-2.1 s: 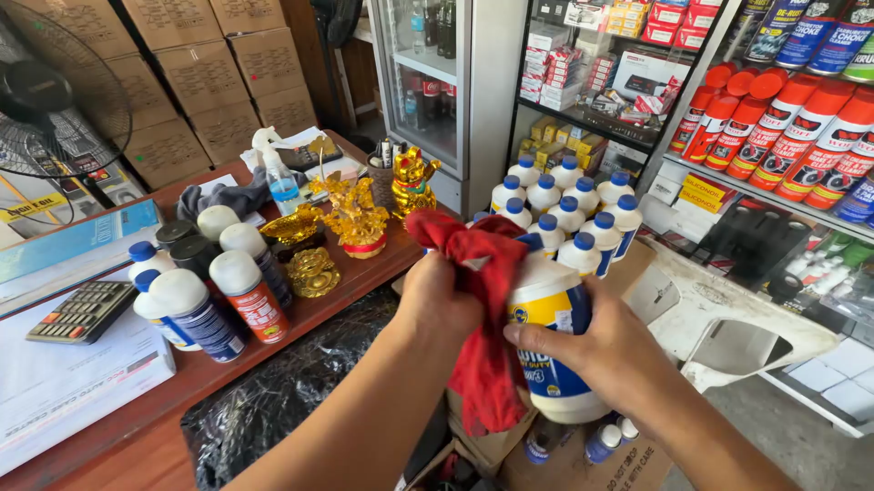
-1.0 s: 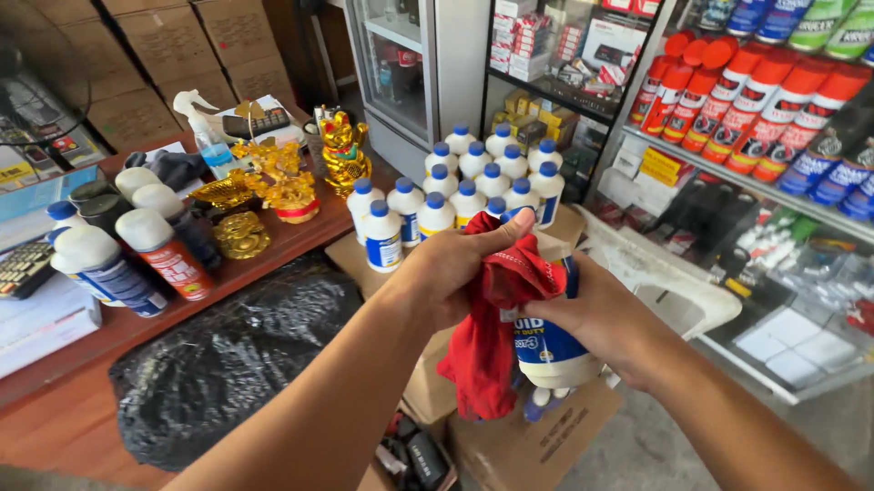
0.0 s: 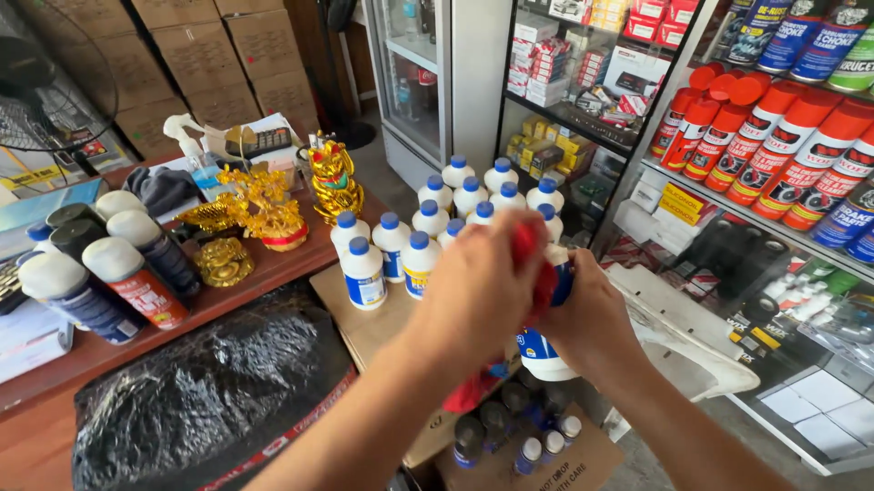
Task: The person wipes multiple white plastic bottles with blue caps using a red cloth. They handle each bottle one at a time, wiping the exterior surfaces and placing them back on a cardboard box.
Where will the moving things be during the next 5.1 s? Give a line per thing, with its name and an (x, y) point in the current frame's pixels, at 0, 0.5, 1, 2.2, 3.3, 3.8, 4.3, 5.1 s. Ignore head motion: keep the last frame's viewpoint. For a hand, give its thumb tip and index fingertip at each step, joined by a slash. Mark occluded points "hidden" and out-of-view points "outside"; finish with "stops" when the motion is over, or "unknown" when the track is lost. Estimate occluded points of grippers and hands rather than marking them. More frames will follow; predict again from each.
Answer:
red cloth: (533, 273) (490, 259) (439, 277) (550, 312) (547, 340) (551, 315) (491, 314) (467, 248)
white bottle with blue cap: (549, 316) (510, 306) (473, 317) (580, 285) (571, 292) (575, 287) (542, 298) (545, 226)
left hand: (544, 241)/(533, 224) (491, 251)/(493, 204) (466, 220)/(482, 227) (547, 238)/(545, 215) (554, 279)/(571, 220) (548, 251)/(555, 216) (554, 213)/(561, 219) (516, 237)/(504, 179)
right hand: (507, 311)/(558, 277) (485, 276)/(515, 256) (459, 286)/(458, 267) (571, 310)/(611, 259) (558, 324)/(586, 277) (541, 291)/(589, 282) (521, 288)/(521, 277) (543, 197)/(515, 220)

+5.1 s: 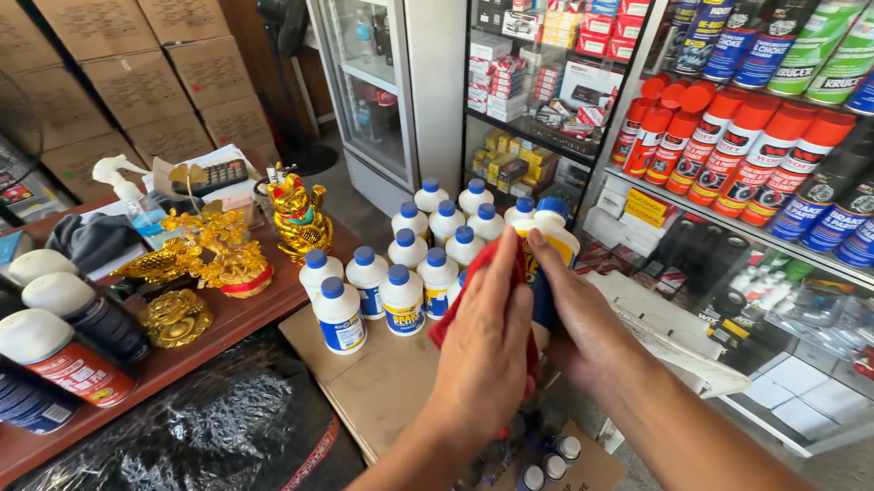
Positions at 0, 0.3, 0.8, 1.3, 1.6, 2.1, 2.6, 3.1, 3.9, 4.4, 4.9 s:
red cloth: (471, 303) (491, 361) (485, 395) (408, 403) (346, 379) (315, 337) (317, 334) (336, 333) (408, 364) (360, 310) (421, 441)
white bottle with blue cap: (546, 266) (505, 270) (450, 278) (413, 316) (415, 336) (433, 338) (415, 339) hidden hidden hidden hidden
white bottle with blue cap: (339, 316) (339, 316) (339, 316) (339, 316) (339, 316) (344, 305) (351, 290) (387, 278) (453, 300) (489, 348) (475, 327)
left hand: (525, 289)/(504, 224) (455, 246)/(494, 261) (455, 296)/(476, 284) (375, 344)/(389, 341) (277, 264)/(290, 253) (353, 301)/(350, 275) (342, 275)/(344, 243) (321, 132)/(406, 178) (390, 266)/(397, 226) (494, 286)/(506, 241) (404, 240)/(435, 229)
right hand: (543, 236)/(511, 257) (509, 242)/(477, 245) (430, 311)/(453, 249) (407, 346)/(412, 295) (405, 358)/(423, 309) (435, 366)/(453, 318) (373, 332)/(388, 271) (390, 278)/(368, 265) (438, 284)/(434, 285) (468, 313)/(483, 260) (463, 294)/(434, 294)

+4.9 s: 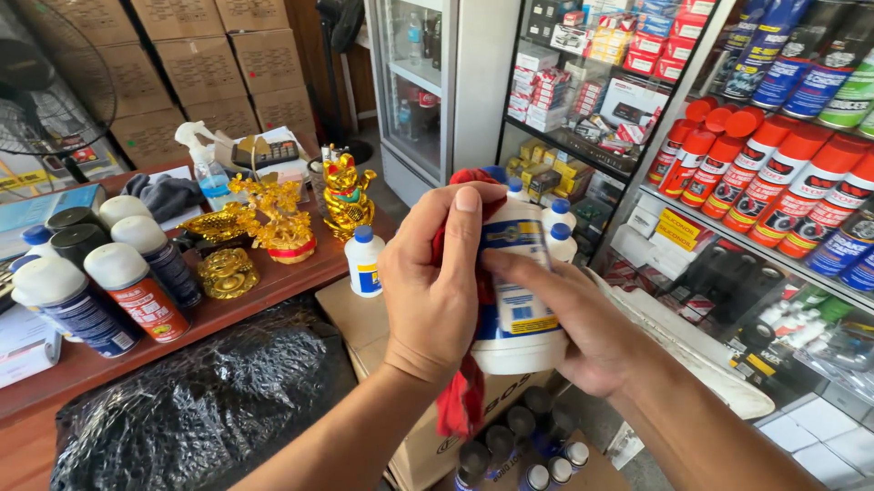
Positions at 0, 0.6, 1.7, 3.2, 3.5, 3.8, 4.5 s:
red cloth: (464, 368) (456, 348) (483, 360) (498, 389) (490, 357) (490, 396) (566, 282)
white bottle with blue cap: (516, 284) (525, 313) (547, 344) (549, 336) (550, 336) (547, 316) (558, 377)
left hand: (468, 195)/(492, 192) (479, 180)/(517, 212) (519, 246)/(524, 219) (511, 213)/(543, 240) (499, 229)/(538, 255) (516, 255)/(505, 300) (571, 291)/(565, 290)
right hand: (506, 257)/(477, 259) (542, 273)/(489, 293) (510, 346)/(539, 325) (553, 315)/(515, 326) (524, 327)/(522, 313) (512, 331)/(550, 302) (534, 335)/(561, 286)

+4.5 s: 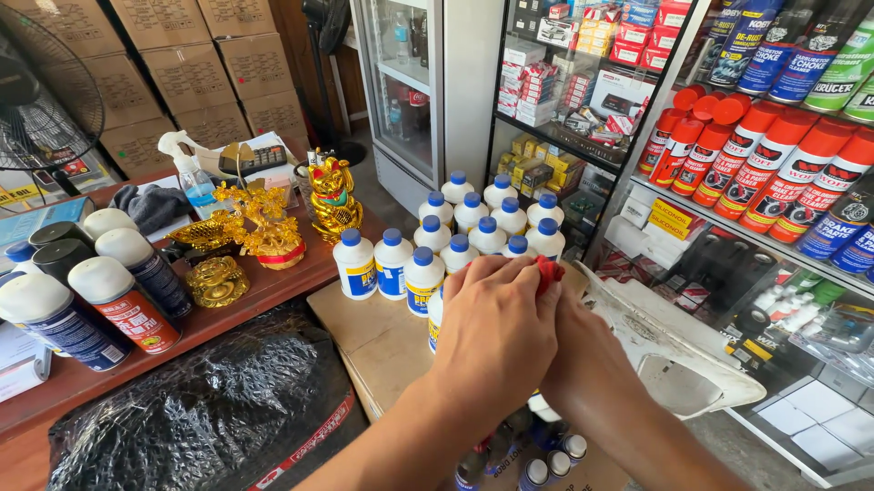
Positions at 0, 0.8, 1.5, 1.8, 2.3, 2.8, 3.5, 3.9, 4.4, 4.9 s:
red cloth: (546, 273) (431, 287) (483, 327) (468, 321) (465, 324) (521, 304) (508, 347) (466, 347) (421, 359) (512, 336)
white bottle with blue cap: (544, 368) (560, 288) (541, 318) (536, 306) (506, 297) (559, 256) (548, 251) (546, 282) (570, 272) (559, 262)
left hand: (551, 281)/(546, 281) (354, 208)/(428, 196) (491, 231)/(518, 247) (487, 218)/(511, 241) (450, 220)/(465, 218) (541, 252)/(545, 241) (496, 251)/(531, 258) (461, 275)/(477, 282) (444, 292)/(434, 283) (532, 250)/(482, 198)
right hand: (520, 327)/(546, 278) (575, 255)/(540, 273) (526, 309)/(538, 273) (549, 277)/(529, 272) (525, 270)/(521, 250) (583, 211)/(525, 216) (518, 254)/(549, 216) (554, 261)/(550, 244) (601, 239)/(582, 239) (572, 231)/(551, 233)

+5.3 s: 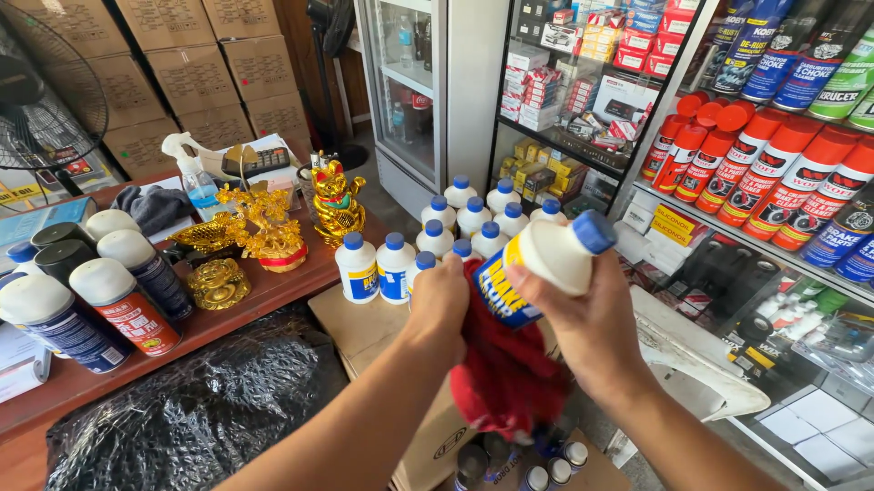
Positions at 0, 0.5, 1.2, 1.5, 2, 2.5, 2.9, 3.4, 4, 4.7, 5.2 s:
red cloth: (505, 366) (459, 352) (458, 341) (438, 332) (395, 383) (368, 374) (338, 324) (349, 293) (336, 299) (361, 280) (517, 368)
white bottle with blue cap: (538, 270) (529, 274) (510, 346) (493, 354) (436, 340) (420, 331) (403, 330) (390, 334) (394, 315) (395, 320) (396, 324)
white bottle with blue cap: (358, 267) (358, 267) (358, 267) (358, 267) (358, 267) (358, 267) (358, 267) (365, 257) (352, 261) (416, 280) (588, 335)
left hand: (453, 255)/(470, 273) (443, 246)/(457, 270) (470, 208)/(492, 237) (412, 233)/(437, 234) (406, 241)/(413, 266) (381, 279)/(382, 286) (302, 240)/(294, 226) (363, 234)/(363, 210) (343, 242)/(345, 230) (393, 206)/(388, 182) (599, 257)/(603, 236)
right hand: (519, 272)/(543, 232) (549, 234)/(528, 232) (464, 322)/(471, 305) (466, 320)/(465, 314) (406, 324)/(426, 294) (390, 340)/(412, 301) (386, 341)/(400, 292) (380, 326)/(382, 280) (382, 300)/(387, 269) (390, 264)/(407, 261) (539, 329)/(528, 301)

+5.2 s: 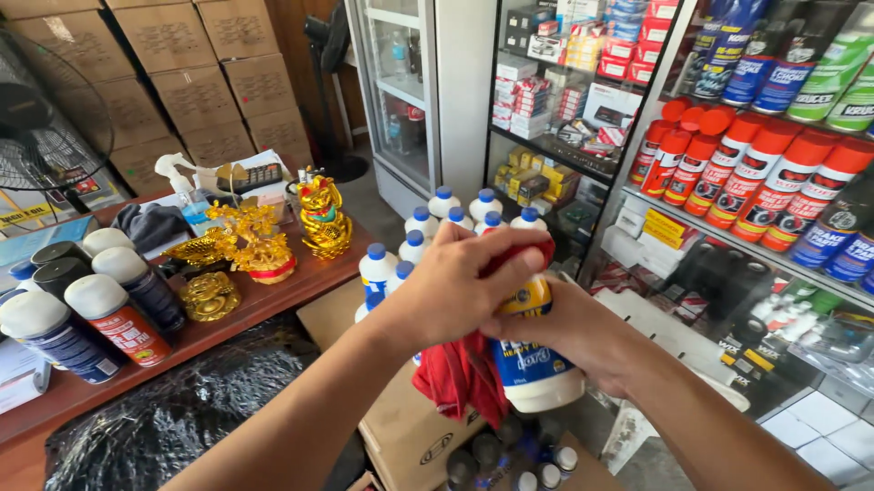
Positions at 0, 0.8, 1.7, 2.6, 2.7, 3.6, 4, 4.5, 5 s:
red cloth: (462, 366) (681, 410) (699, 425) (627, 417) (634, 414) (640, 383) (620, 436) (605, 392) (600, 393)
white bottle with blue cap: (533, 334) (681, 349) (674, 344) (627, 306) (624, 295) (671, 321) (637, 313) (634, 333) (630, 333)
left hand: (533, 261)/(542, 242) (707, 278)/(729, 261) (721, 293)/(723, 263) (644, 235)/(637, 227) (651, 233)/(630, 219) (655, 226)/(677, 246) (602, 241)/(629, 247) (639, 219)/(641, 230) (608, 223)/(635, 269)
right hand: (487, 330)/(484, 304) (734, 325)/(663, 331) (685, 336)/(654, 313) (683, 272)/(636, 277) (679, 259)/(637, 271) (756, 327)/(636, 295) (671, 283)/(623, 296) (610, 355)/(651, 304) (631, 390)/(643, 301)

